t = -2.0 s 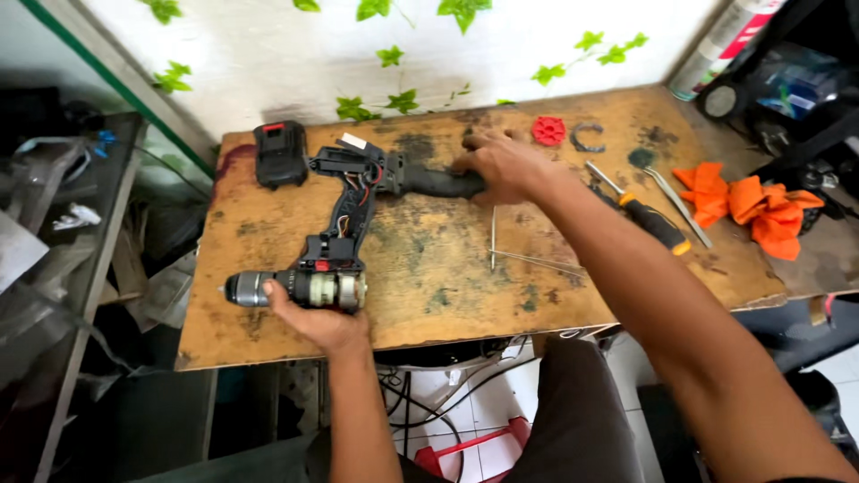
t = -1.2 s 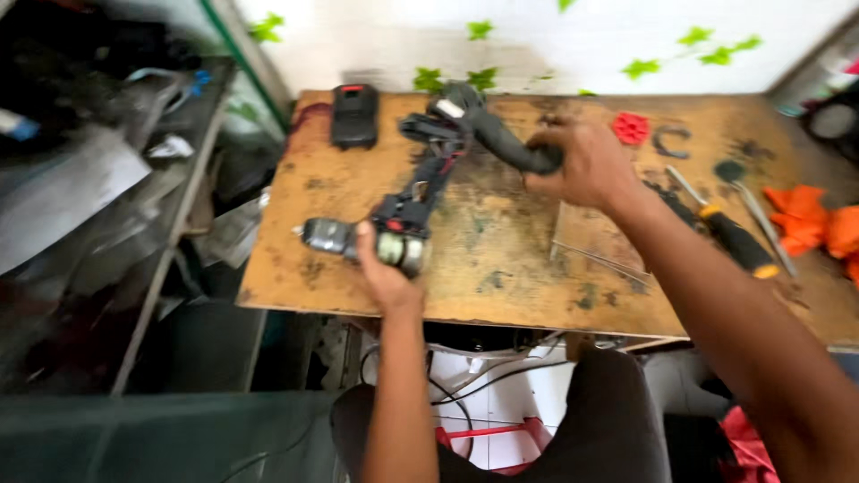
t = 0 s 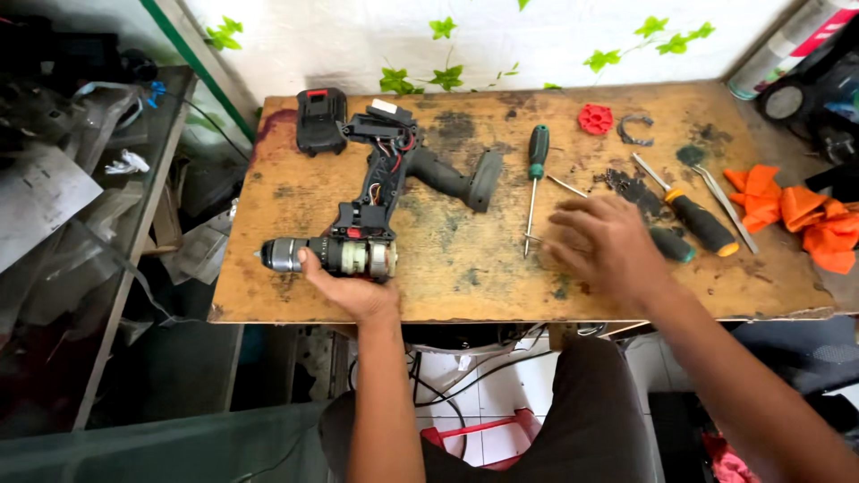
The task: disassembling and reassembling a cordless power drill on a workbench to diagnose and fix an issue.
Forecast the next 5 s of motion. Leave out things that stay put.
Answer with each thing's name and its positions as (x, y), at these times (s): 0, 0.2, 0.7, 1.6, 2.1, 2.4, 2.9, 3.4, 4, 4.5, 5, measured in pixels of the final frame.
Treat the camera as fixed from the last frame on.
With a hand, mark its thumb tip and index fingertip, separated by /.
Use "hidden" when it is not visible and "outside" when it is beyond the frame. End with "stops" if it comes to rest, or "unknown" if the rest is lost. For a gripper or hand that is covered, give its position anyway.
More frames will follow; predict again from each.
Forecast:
right hand: (549, 246)/(552, 227) (526, 211)/(526, 201) (403, 169)/(428, 145) (384, 177)/(392, 165) (414, 165)/(419, 155) (419, 152)/(422, 146) (415, 152)/(414, 149) (428, 161)/(420, 158) (460, 168)/(451, 155) (345, 220)/(336, 196) (348, 215)/(344, 208)

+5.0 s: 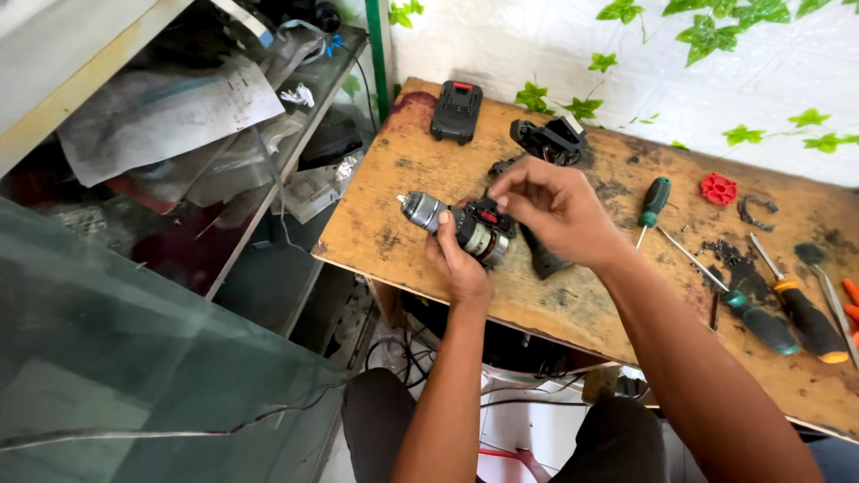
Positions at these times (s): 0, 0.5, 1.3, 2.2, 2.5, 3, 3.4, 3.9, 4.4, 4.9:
cordless drill body with motor and chuck: (489, 212) (489, 217) (480, 229) (479, 231) (477, 236) (484, 226) (496, 220) (499, 211) (508, 208) (507, 207)
right hand: (499, 198)/(500, 191) (481, 187)/(476, 185) (463, 198)/(470, 192) (468, 194)/(479, 201) (468, 200)/(480, 209) (476, 199)/(482, 208) (476, 196)/(477, 206) (511, 239)/(500, 226) (515, 247)/(505, 233) (510, 245)/(507, 230)

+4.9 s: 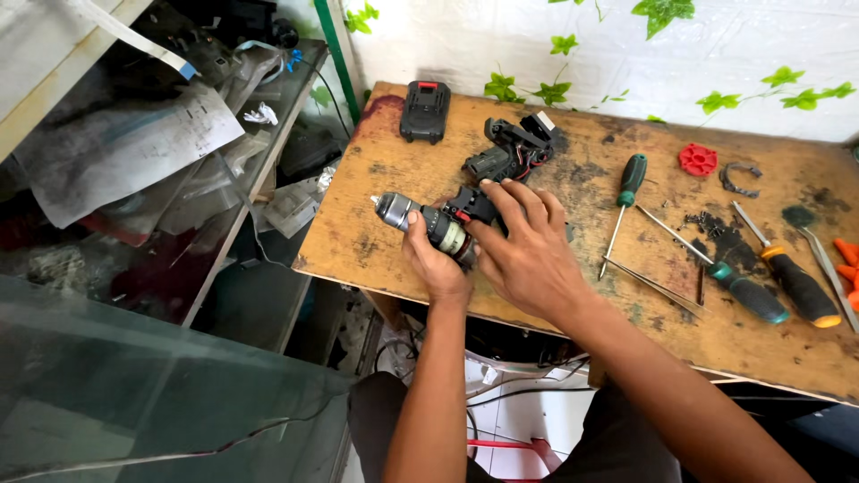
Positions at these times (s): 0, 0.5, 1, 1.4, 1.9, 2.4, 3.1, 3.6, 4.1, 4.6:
cordless drill body with motor and chuck: (472, 205) (471, 206) (473, 206) (471, 209) (465, 205) (471, 205) (485, 212) (486, 216) (491, 223) (495, 229)
dark gray drill housing half: (491, 165) (491, 165) (491, 165) (491, 165) (491, 165) (491, 165) (526, 225) (549, 229) (566, 220) (591, 167)
left hand: (417, 207)/(444, 202) (420, 204)/(448, 198) (418, 206)/(442, 200) (407, 207)/(435, 197) (405, 213)/(431, 202) (406, 207)/(435, 198) (416, 193)/(442, 197) (411, 188)/(447, 196) stops
right hand: (477, 243)/(472, 228) (476, 239)/(473, 228) (577, 243)/(569, 233) (487, 221)/(542, 186) (467, 207)/(494, 185) (472, 208)/(502, 186) (523, 270)/(532, 233) (542, 269)/(554, 231) (560, 256)/(591, 222) (600, 232)/(623, 195)

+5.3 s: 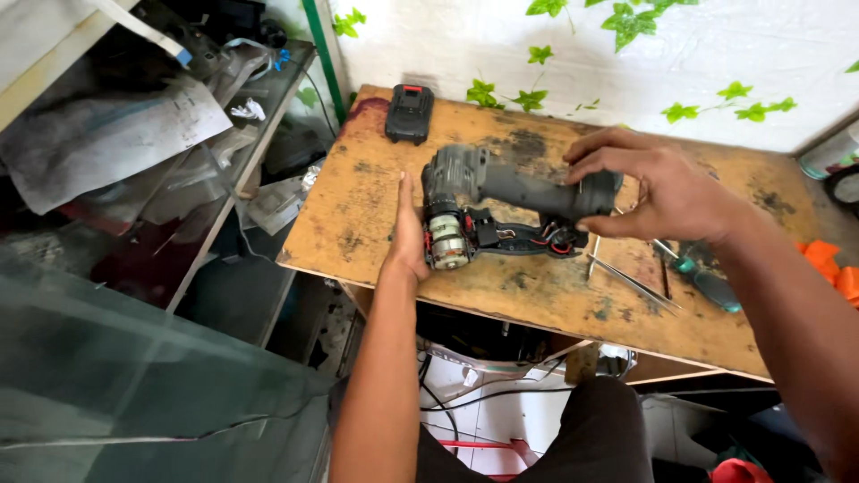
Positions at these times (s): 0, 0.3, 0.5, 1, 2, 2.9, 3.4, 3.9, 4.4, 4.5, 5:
cordless drill body with motor and chuck: (482, 232) (474, 239) (472, 239) (470, 239) (473, 237) (479, 236) (480, 239) (474, 242) stops
dark gray drill housing half: (523, 189) (517, 218) (516, 222) (515, 227) (521, 231) (515, 241) (520, 241) (500, 243) (497, 246) stops
left hand: (401, 174)/(417, 175) (401, 170)/(465, 192) (401, 174)/(450, 181) (402, 169)/(462, 196) (457, 189)/(459, 200) (470, 193)/(467, 200) (481, 227)/(469, 210) (471, 229)/(462, 212) (468, 217)/(462, 207) (464, 215)/(461, 207) (457, 210)/(463, 201)
right hand: (584, 225)/(569, 179) (578, 244)/(558, 210) (577, 247)/(557, 216) (573, 247)/(554, 219) (568, 259)/(552, 203) (561, 283)/(584, 179) (569, 288)/(605, 173) (499, 274)/(497, 225) (497, 268)/(493, 227) stops

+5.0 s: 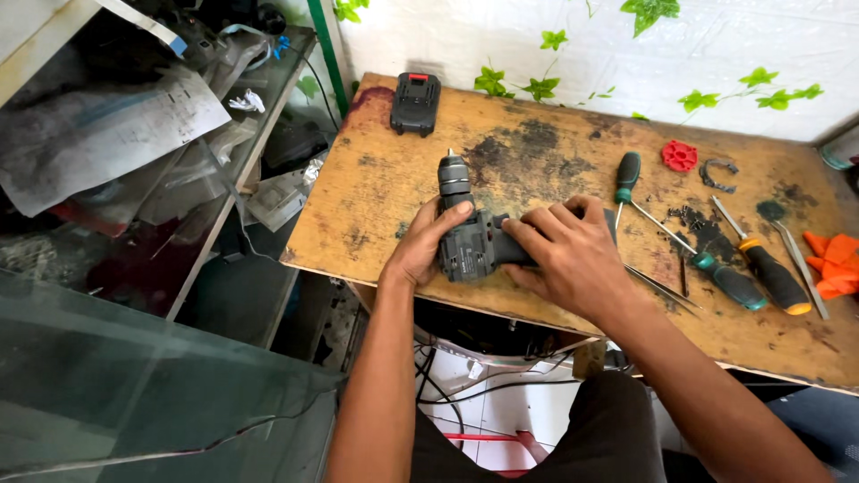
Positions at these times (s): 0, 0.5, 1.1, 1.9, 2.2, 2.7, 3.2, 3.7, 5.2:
cordless drill body with motor and chuck: (483, 246) (483, 245) (481, 245) (485, 224) (484, 214) (481, 211) (527, 216) (514, 205) (547, 206)
dark gray drill housing half: (509, 247) (508, 247) (507, 247) (518, 228) (515, 219) (505, 219) (542, 227) (561, 230) (576, 243)
left hand: (469, 207)/(474, 197) (479, 214)/(475, 203) (484, 222)/(472, 210) (493, 199)/(471, 185) (497, 192)/(470, 175) (495, 182)/(474, 175) (524, 188)/(499, 133) (540, 287)/(551, 223) (611, 298)/(633, 210)
right hand: (507, 266)/(508, 227) (508, 265)/(508, 226) (507, 266)/(504, 227) (583, 278)/(646, 211) (574, 281)/(612, 225) (577, 281)/(595, 248) (584, 291)/(594, 264) (579, 296)/(591, 266) (565, 290)/(583, 253)

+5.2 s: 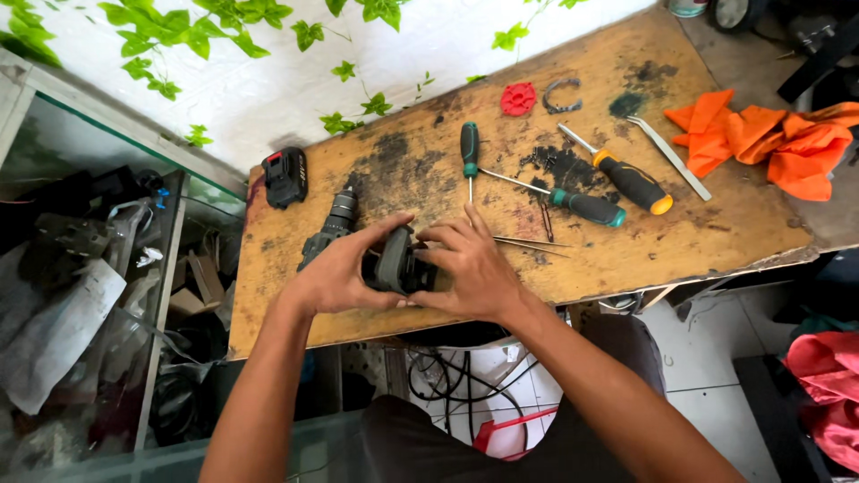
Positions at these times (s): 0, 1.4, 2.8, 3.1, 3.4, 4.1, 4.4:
left hand: (412, 302)/(414, 209) (399, 314)/(411, 221) (414, 317)/(415, 228) (420, 288)/(413, 238) (411, 277)/(414, 235) (416, 282)/(413, 227) (435, 341)/(386, 260)
right hand: (413, 297)/(417, 257) (415, 297)/(424, 285) (414, 301)/(431, 296) (418, 296)/(427, 290) (417, 299)/(421, 288) (430, 297)/(424, 292) (435, 282)/(426, 279)

